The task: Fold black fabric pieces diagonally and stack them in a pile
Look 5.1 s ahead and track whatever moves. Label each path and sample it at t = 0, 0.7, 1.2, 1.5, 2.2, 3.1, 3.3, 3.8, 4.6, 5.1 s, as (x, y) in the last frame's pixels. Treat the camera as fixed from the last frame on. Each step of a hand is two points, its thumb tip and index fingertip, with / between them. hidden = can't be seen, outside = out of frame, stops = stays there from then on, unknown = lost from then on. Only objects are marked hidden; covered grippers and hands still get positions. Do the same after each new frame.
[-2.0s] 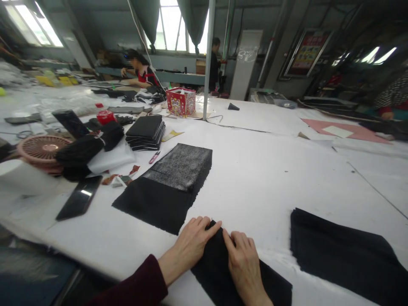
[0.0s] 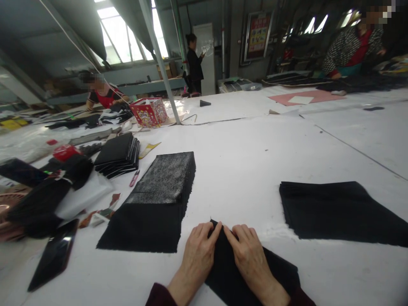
black fabric piece: (235, 272) (233, 269) (233, 269) (234, 271) (234, 259) (237, 265) (238, 265) (239, 264) stops
left hand: (212, 237)/(222, 224) (210, 237)/(220, 221) (209, 236)/(219, 222) (209, 235)/(219, 220) (213, 230)/(222, 217) (221, 234)/(235, 222) (221, 235)/(239, 224) (227, 238)/(249, 230) (242, 246)/(259, 239) (245, 249)/(273, 244)
right hand: (235, 238)/(224, 227) (236, 239)/(225, 227) (235, 238)/(224, 227) (234, 238)/(224, 228) (239, 230)/(229, 223) (254, 240)/(243, 233) (258, 242)/(246, 235) (269, 249)/(256, 243) (282, 258)/(268, 251) (289, 263)/(276, 256)

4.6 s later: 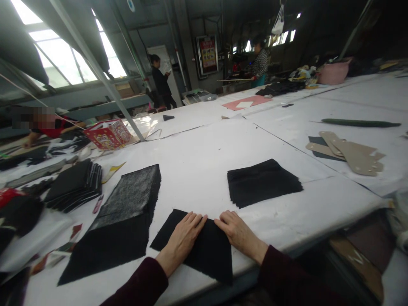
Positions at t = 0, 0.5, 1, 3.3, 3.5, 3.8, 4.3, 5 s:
black fabric piece: (200, 244) (201, 244) (200, 243) (234, 184) stops
black fabric piece: (107, 247) (107, 247) (107, 247) (107, 247) (105, 248) (104, 249) (98, 248) (102, 249)
left hand: (197, 227)/(209, 218) (200, 229)/(218, 218) (199, 230)/(219, 219) (141, 221)/(140, 220) (131, 229)/(135, 231) (124, 231)/(131, 228) (45, 251)/(55, 248) (130, 228)/(132, 227)
right hand: (224, 225)/(215, 224) (228, 227)/(220, 226) (239, 232)/(231, 232) unknown

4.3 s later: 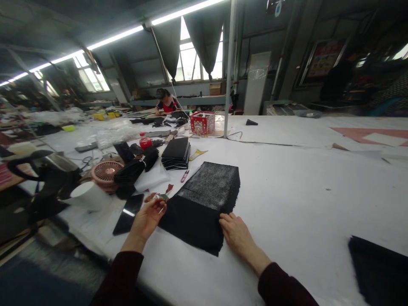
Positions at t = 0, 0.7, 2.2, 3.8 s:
black fabric piece: (191, 223) (188, 223) (154, 249) (271, 302)
left hand: (167, 200)/(170, 201) (212, 221)/(213, 220) (197, 235)/(196, 234) (251, 254)/(263, 244)
right hand: (225, 225)/(221, 229) (224, 224)/(216, 223) (237, 227)/(230, 221) (274, 266)/(263, 249)

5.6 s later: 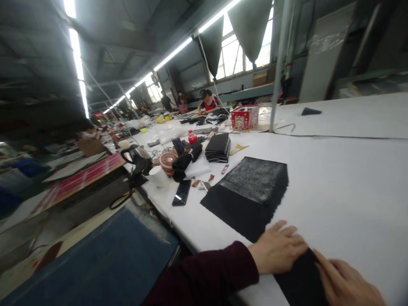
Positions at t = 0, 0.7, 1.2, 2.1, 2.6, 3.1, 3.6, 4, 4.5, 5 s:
black fabric piece: (300, 276) outside outside outside outside outside outside outside outside hidden
left hand: (296, 251)/(300, 249) (298, 251)/(315, 248) (304, 261)/(327, 259) (323, 282)/(367, 298) (337, 299)/outside outside outside (334, 303)/outside outside outside

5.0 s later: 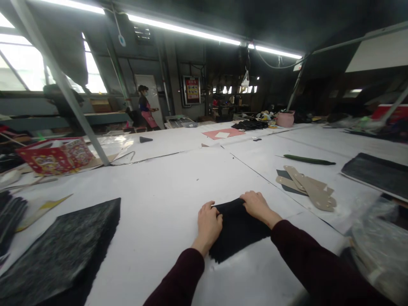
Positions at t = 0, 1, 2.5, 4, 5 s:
black fabric piece: (57, 296) (57, 296) outside outside outside
left hand: (219, 216)/(220, 218) outside outside (128, 294)/(141, 271) (123, 288)/(135, 265)
right hand: (246, 203)/(240, 201) (194, 237)/(196, 226) (81, 297)/outside (148, 285)/(141, 275) (147, 286)/(141, 277)

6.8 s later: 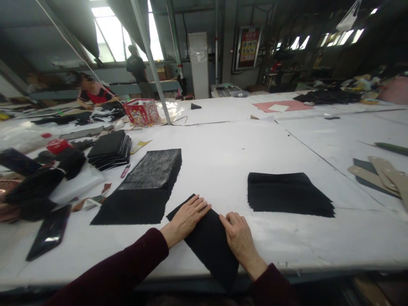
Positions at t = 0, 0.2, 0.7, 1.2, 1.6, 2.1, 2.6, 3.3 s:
black fabric piece: (207, 238) (207, 238) (209, 239) (210, 239) (209, 238) (210, 238) (212, 241) (282, 210)
left hand: (201, 215)/(213, 207) (202, 216)/(217, 209) (209, 222)/(222, 215) (215, 227)/(230, 221) (220, 232)/(234, 225) (220, 233)/(238, 227) (201, 211)/(205, 210) (261, 195)/(260, 195)
right hand: (226, 223)/(219, 217) (229, 226)/(223, 220) (236, 232)/(228, 224) (241, 235)/(233, 229) (245, 240)/(237, 232) (255, 241)/(243, 229) (240, 236)/(235, 230) (298, 195)/(286, 191)

